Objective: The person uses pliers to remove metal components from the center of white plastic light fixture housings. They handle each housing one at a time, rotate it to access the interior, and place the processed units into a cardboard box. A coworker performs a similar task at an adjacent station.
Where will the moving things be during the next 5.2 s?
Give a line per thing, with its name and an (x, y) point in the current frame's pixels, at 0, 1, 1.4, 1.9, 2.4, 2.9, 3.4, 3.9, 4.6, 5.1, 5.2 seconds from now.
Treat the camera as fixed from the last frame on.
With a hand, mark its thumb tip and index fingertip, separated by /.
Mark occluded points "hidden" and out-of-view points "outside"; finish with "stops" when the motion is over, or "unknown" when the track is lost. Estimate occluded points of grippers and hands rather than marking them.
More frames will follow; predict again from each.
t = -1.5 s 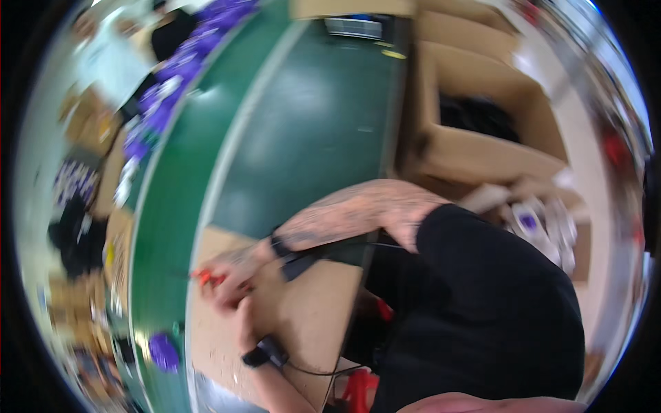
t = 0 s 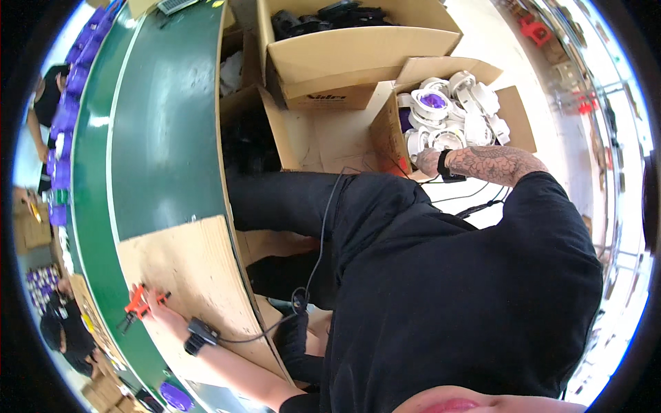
orange-handled pliers: (136, 307) (144, 316) (144, 331) (137, 321) (143, 332) (138, 323) (140, 331) outside (262, 403) (281, 377) (290, 320)
cardboard box of white housings: (452, 119) (428, 116) (418, 123) (445, 122) (441, 126) (385, 138) (366, 145) stops
left hand: (151, 294)/(134, 291) (162, 304)/(138, 298) (157, 318)/(141, 306) (139, 309)/(132, 295) (143, 320)/(137, 300) (139, 309)/(132, 289) (137, 318)/(128, 301) (202, 410)/(146, 366) (288, 400)/(229, 368) (329, 367)/(260, 328) (344, 308)/(274, 280)
right hand: (423, 169)/(421, 165) (367, 177)/(377, 186) (385, 203)/(391, 210) (397, 124)/(398, 118) (396, 128)/(393, 123) (303, 134)/(300, 133) (230, 169)/(230, 167) (458, 137)/(443, 138) (321, 224)/(330, 225) (378, 254)/(322, 208) (380, 276)/(302, 223)

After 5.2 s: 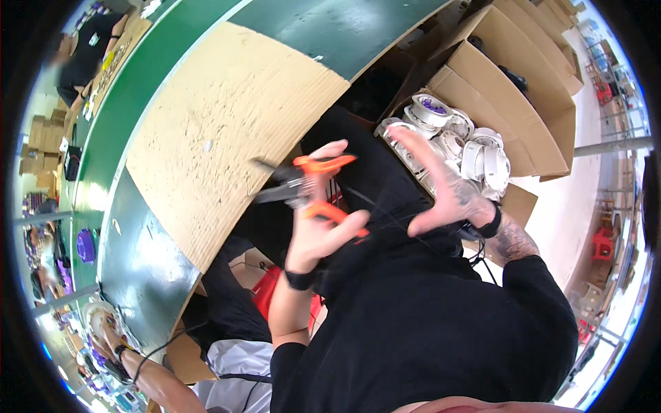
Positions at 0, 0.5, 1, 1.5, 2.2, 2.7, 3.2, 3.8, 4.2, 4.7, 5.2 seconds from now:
orange-handled pliers: (310, 189) (486, 154) (468, 155) (370, 86) (214, 71) (211, 72) (200, 74) (201, 69) (198, 69) (195, 71) (193, 69)
white plastic fixture housing: (409, 151) (406, 153) (407, 149) (265, 116) (185, 112) (181, 113) (183, 109) (175, 112) (172, 115) (174, 113) (178, 111)
left hand: (368, 220)/(336, 148) (433, 168)/(424, 159) (413, 156)/(405, 157) (197, 131)/(219, 111) (179, 125)/(164, 113) (183, 126)/(159, 114) (177, 129)/(161, 115) (180, 128)/(154, 117) (174, 132)/(152, 120) stops
right hand: (405, 231)/(396, 136) (458, 182)/(469, 158) (453, 181)/(465, 142) (412, 109)/(386, 49) (256, 70)/(210, 44) (250, 72)/(208, 50) (245, 73)/(195, 48) (246, 63)/(194, 46) (241, 59)/(185, 49) (242, 62)/(186, 46) (241, 59)/(178, 41)

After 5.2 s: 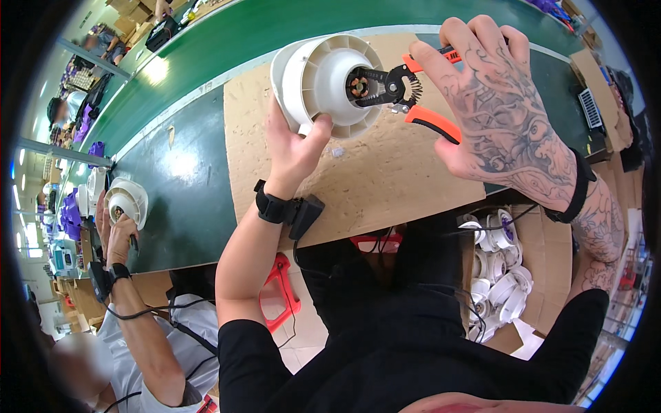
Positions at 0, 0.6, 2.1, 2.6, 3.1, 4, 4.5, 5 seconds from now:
orange-handled pliers: (409, 89) (408, 86) (405, 93) (418, 87) (434, 98) (414, 109) (402, 111) (418, 84)
white plastic fixture housing: (327, 87) (324, 87) (322, 93) (336, 96) (353, 127) (360, 128) (354, 131) (356, 98)
left hand: (320, 115)/(301, 76) (324, 116)/(301, 75) (327, 116)/(305, 80) (316, 103)/(313, 82) (322, 103)/(331, 95) (331, 99)/(338, 96) (325, 98)/(334, 98) (334, 93)/(324, 78)
right hand: (455, 125)/(423, 48) (456, 118)/(417, 45) (445, 122)/(417, 68) (452, 112)/(432, 55) (478, 91)/(435, 58) (447, 113)/(437, 82) (432, 114)/(420, 79) (454, 110)/(444, 68)

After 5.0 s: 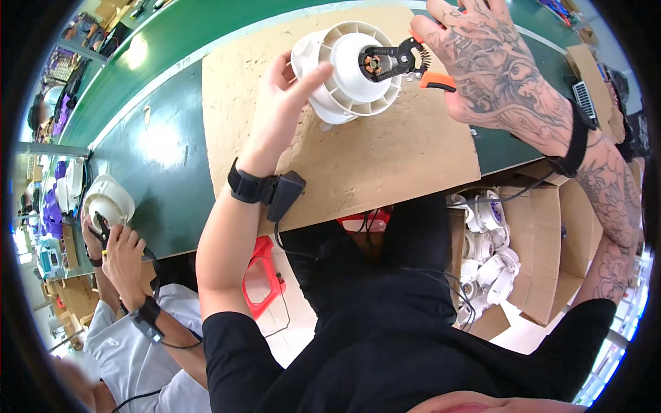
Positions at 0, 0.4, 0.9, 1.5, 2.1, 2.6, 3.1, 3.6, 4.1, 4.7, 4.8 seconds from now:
orange-handled pliers: (418, 59) (411, 57) (413, 59) (407, 60) stops
white plastic fixture housing: (347, 71) (341, 70) (339, 71) (330, 76) (325, 74) (324, 73) (321, 73) (323, 76) (318, 75) stops
left hand: (324, 65)/(312, 50) (334, 76)/(302, 52) (333, 80)/(299, 52) (323, 79)/(288, 53) (313, 76)/(280, 52) (311, 76)/(280, 52) (311, 79)/(275, 53) (313, 83)/(278, 54) (311, 84)/(270, 53) (308, 81)/(270, 50) (306, 80)/(268, 50)
right hand: (457, 89)/(448, 45) (451, 84)/(438, 42) (455, 90)/(442, 43) (452, 98)/(440, 51) (449, 97)/(434, 51) (444, 94)/(434, 49) (439, 83)/(430, 46) (446, 95)/(437, 51) (443, 88)/(433, 49) (443, 85)/(430, 47) (446, 90)/(431, 51)

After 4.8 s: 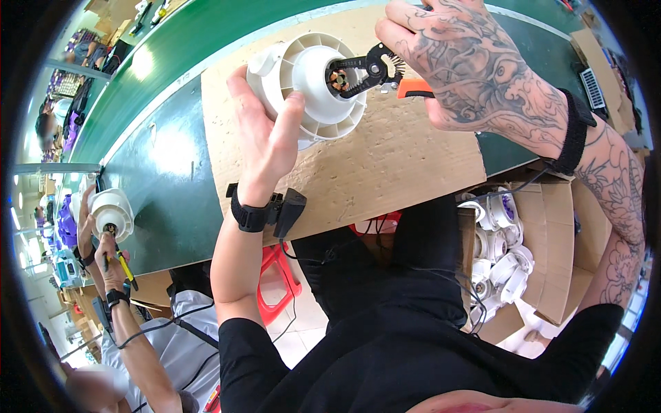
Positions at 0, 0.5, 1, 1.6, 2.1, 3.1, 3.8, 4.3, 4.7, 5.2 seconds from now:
orange-handled pliers: (393, 66) (388, 70) (367, 71) (375, 82) (375, 87) (347, 93) (358, 79) (349, 83) (357, 74) (360, 90)
white plastic fixture housing: (308, 86) (309, 90) (286, 76) (292, 67) (297, 66) (263, 51) (282, 35) (269, 35) (270, 25) (284, 41)
left hand: (296, 93)/(257, 65) (295, 92)/(259, 65) (284, 62)/(261, 60) (305, 64)/(269, 52) (304, 68)/(265, 55) (271, 69)/(220, 62) (294, 76)/(240, 51) (278, 69)/(241, 56) (282, 79)/(236, 49) (295, 77)/(263, 51)
right hand: (442, 93)/(421, 51) (435, 96)/(411, 52) (403, 89)/(382, 49) (399, 116)/(393, 71) (391, 125)/(389, 87) (367, 120)/(357, 112) (369, 113)/(376, 77) (366, 99)/(350, 109) (362, 111)/(369, 75) (369, 124)/(372, 101)

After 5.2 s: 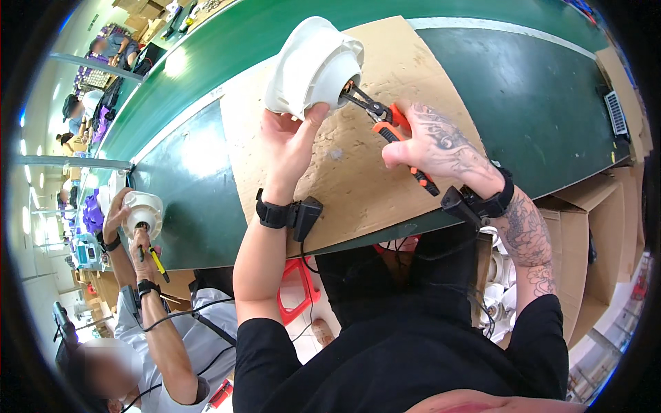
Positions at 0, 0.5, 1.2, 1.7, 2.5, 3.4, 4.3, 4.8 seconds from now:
orange-handled pliers: (386, 120) (382, 131) (412, 97) (376, 95) (387, 83) (396, 87) (381, 92) (391, 83)
white plastic fixture housing: (314, 69) (319, 70) (333, 90) (337, 96) (326, 85) (327, 85) (336, 90) (320, 80)
left hand: (325, 106)/(294, 77) (320, 107)/(294, 76) (310, 94)/(313, 84) (321, 96)/(321, 86) (323, 98)/(309, 81) (321, 97)/(310, 80) (330, 101)/(320, 80) (329, 100)/(306, 78)
right hand: (392, 156)/(397, 130) (403, 148)/(371, 161) (443, 121)/(420, 61) (407, 91)/(406, 73) (411, 84)/(401, 61) (434, 105)/(405, 63) (412, 93)/(405, 70) (411, 118)/(413, 78)

